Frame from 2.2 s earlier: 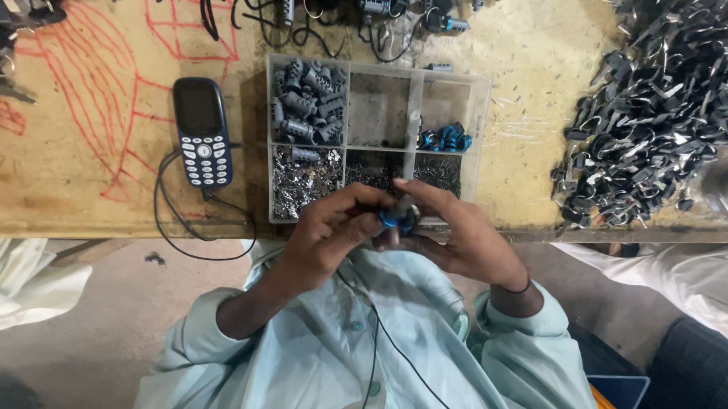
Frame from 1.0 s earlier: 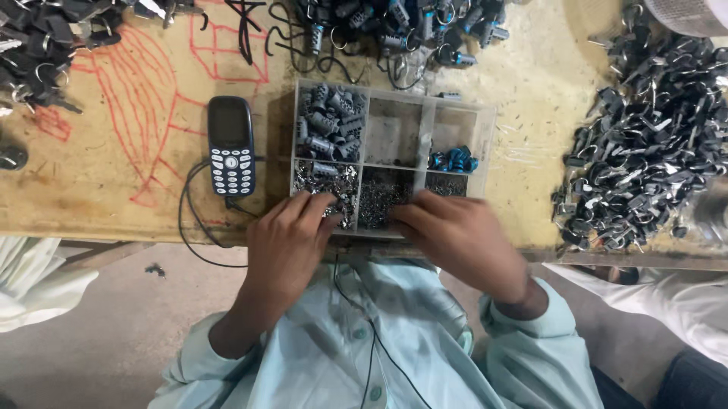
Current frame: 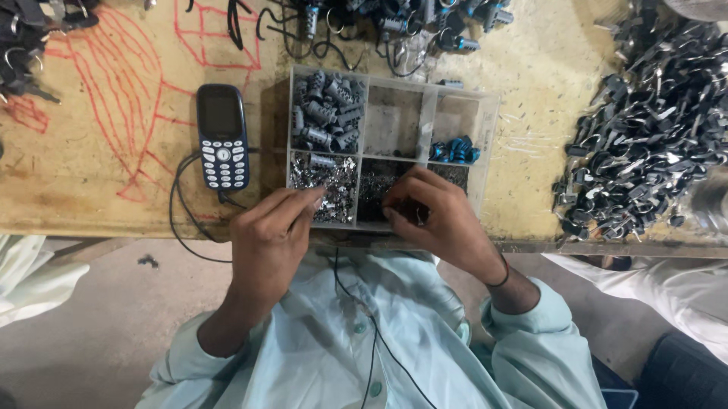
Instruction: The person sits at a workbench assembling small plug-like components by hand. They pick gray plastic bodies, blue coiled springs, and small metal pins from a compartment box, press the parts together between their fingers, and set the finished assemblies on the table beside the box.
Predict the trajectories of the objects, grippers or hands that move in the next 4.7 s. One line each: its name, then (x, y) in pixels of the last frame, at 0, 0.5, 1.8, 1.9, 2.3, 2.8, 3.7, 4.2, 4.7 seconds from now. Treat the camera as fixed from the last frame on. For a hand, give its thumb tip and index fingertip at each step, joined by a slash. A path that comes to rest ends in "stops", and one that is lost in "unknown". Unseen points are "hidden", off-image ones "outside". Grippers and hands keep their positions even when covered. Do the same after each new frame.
small metal lock plate: hidden (322, 191) (355, 207) (348, 205) (333, 206) (340, 219) (335, 205) (368, 228) (401, 251)
left hand: (312, 205)/(318, 189) (318, 200)/(313, 188) (351, 211)/(345, 201) (344, 211)/(341, 199) (324, 210)/(326, 199) (327, 226)/(326, 214) (330, 211)/(331, 198) (379, 244)/(387, 232) (388, 253)/(400, 239)
right hand: (391, 217)/(390, 202) (395, 206)/(398, 199) (401, 219)/(402, 214) (399, 221)/(400, 215) (396, 220)/(398, 215) (389, 241)/(387, 234) (590, 213)/(591, 208) (431, 263)/(429, 256) (409, 258)/(405, 248)

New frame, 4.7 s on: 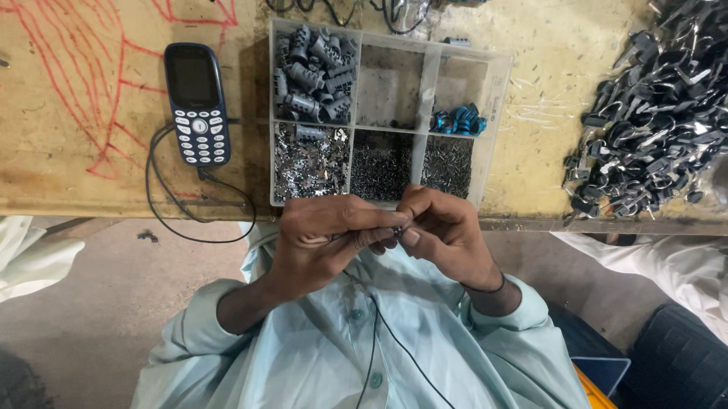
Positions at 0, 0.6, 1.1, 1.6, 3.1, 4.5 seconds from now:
small metal lock plate: (399, 229) (398, 230) (403, 202) (383, 188) (397, 206) (373, 213)
left hand: (385, 232)/(398, 217) (382, 233)/(391, 218) (389, 212)/(397, 206) (376, 191)/(379, 183) (381, 210)/(390, 198) (369, 225)/(372, 214)
right hand: (408, 236)/(404, 226) (404, 229)/(409, 217) (412, 207)/(416, 190) (450, 182)/(449, 168) (407, 210)/(411, 200) (383, 223)/(382, 212)

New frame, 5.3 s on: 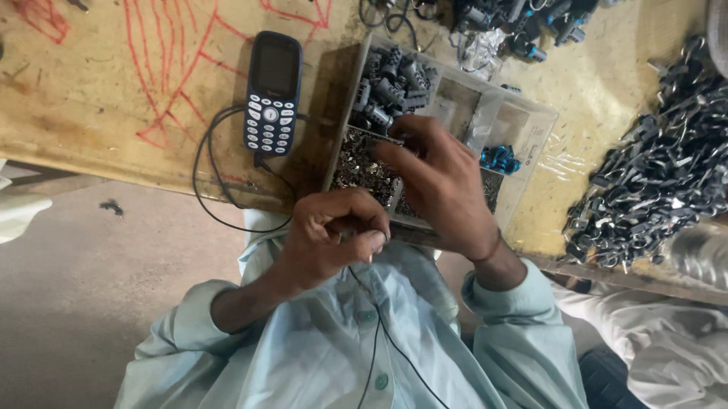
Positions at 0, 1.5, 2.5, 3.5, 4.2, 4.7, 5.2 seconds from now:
gray lock cylinder body: hidden (413, 217) (433, 233) (412, 247) (402, 224) (414, 232) (408, 246)
blue cylinder cap: hidden hidden (431, 235) (409, 244) (401, 228) (419, 234) (416, 246)
pair of black keys on a ring: hidden hidden hidden hidden (596, 202) (475, 246) hidden
left hand: (376, 238)/(378, 235) (408, 221)/(406, 215) (417, 255)/(429, 242) (409, 248)/(424, 230) (408, 239)/(415, 218) (416, 242)/(438, 224) (400, 252)/(432, 225)
right hand: (398, 170)/(377, 143) (428, 224)/(420, 202) (451, 250)/(438, 229) (532, 199)/(542, 186) (584, 195)/(589, 192) (476, 244)/(477, 236) (464, 257)/(474, 232)

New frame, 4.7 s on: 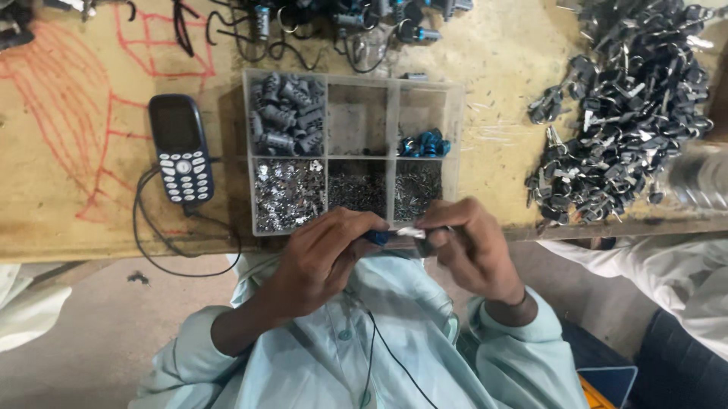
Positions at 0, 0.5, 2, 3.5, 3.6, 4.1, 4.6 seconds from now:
gray lock cylinder body: (366, 236) (368, 250) (479, 134) stops
blue cylinder cap: (379, 236) (380, 248) (485, 143) stops
pair of black keys on a ring: (422, 235) hidden (494, 159) stops
small metal lock plate: hidden hidden (368, 217) (369, 221) (369, 221) (380, 225) (380, 231)
left hand: (369, 245)/(378, 223) (360, 258)/(374, 225) (353, 227)/(358, 213) (365, 227)/(366, 218) (364, 228)/(365, 219) (370, 226)/(376, 222) (367, 234)/(369, 224)
right hand: (429, 232)/(425, 224) (423, 248)/(411, 222) (377, 216)/(367, 216) (429, 200)/(430, 193) (435, 199)/(436, 190) (387, 232)/(394, 220) (386, 230)/(394, 219)

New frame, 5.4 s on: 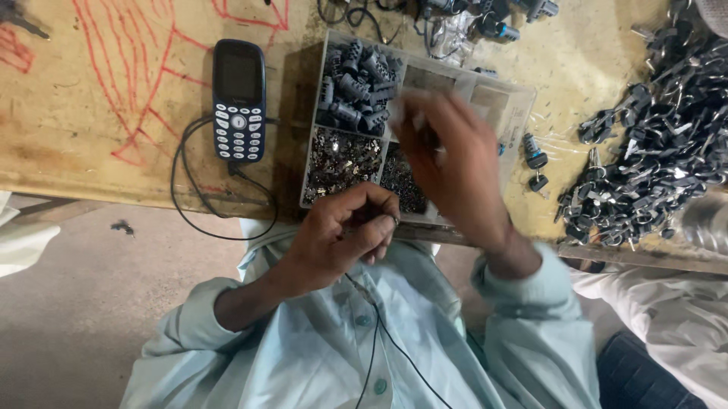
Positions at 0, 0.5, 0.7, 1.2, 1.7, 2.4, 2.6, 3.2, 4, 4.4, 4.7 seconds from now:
gray lock cylinder body: hidden hidden hidden hidden hidden (388, 207) (386, 212) (390, 215) (395, 219) (400, 195) (406, 201)
small metal lock plate: (395, 219) (399, 183) (381, 190) (331, 210) (376, 196) hidden hidden hidden hidden hidden hidden
left hand: (388, 225)/(393, 223) (389, 195)/(392, 193) (380, 213)/(382, 210) (327, 206)/(329, 203) (371, 203)/(369, 204) (389, 225)/(385, 203) (377, 224)/(377, 212) (387, 225)/(387, 215) (386, 220)/(392, 211) (393, 198)/(401, 190) (393, 202)/(412, 194)
right hand: (396, 132)/(401, 107) (417, 176)/(407, 157) (429, 168)/(421, 156) (364, 186)/(352, 157) (400, 193)/(381, 176) (387, 217)/(388, 180) (396, 187)/(389, 161) (593, 231)/(613, 208) outside (511, 167)/(502, 147) (477, 135)/(478, 126)

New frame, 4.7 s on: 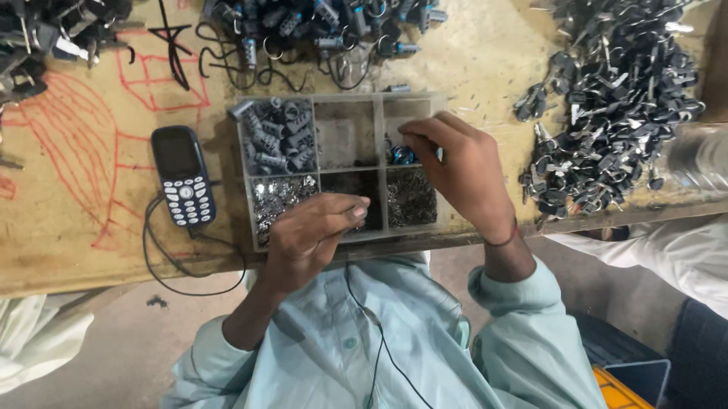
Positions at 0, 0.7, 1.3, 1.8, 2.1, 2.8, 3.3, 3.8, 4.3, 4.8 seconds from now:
gray lock cylinder body: (469, 136) (469, 136) (469, 136) (474, 145) (441, 197) (363, 204) hidden hidden hidden hidden
blue cylinder cap: (476, 143) (476, 143) (476, 143) (481, 154) (444, 196) (372, 212) hidden hidden hidden hidden
pair of black keys on a ring: (486, 159) (486, 159) (486, 159) (495, 169) (455, 215) (382, 225) hidden hidden hidden hidden
gray lock cylinder body: (361, 219) (378, 227) (369, 231) (361, 235) (379, 241) (363, 238) hidden hidden hidden hidden
blue cylinder cap: hidden (391, 227) (382, 229) (373, 230) (390, 239) (380, 238) hidden hidden hidden hidden
small metal lock plate: hidden hidden hidden hidden hidden hidden hidden hidden (333, 223) (363, 216)
left hand: (350, 223)/(359, 213) (362, 250)/(372, 229) (379, 255)/(387, 232) (367, 235)/(372, 215) (372, 245)/(385, 222) (372, 247)/(365, 225) (306, 221)/(299, 221) (300, 230)/(293, 227) (327, 231)/(329, 215) (352, 222)/(354, 209)
right hand: (415, 142)/(413, 133) (402, 230)/(394, 211) (388, 247)/(385, 220) (494, 176)/(512, 164) (454, 212)/(472, 199) (379, 263)/(392, 217) (379, 227)/(375, 208) (369, 223)/(364, 206) (361, 223)/(363, 211) (374, 215)/(365, 217)

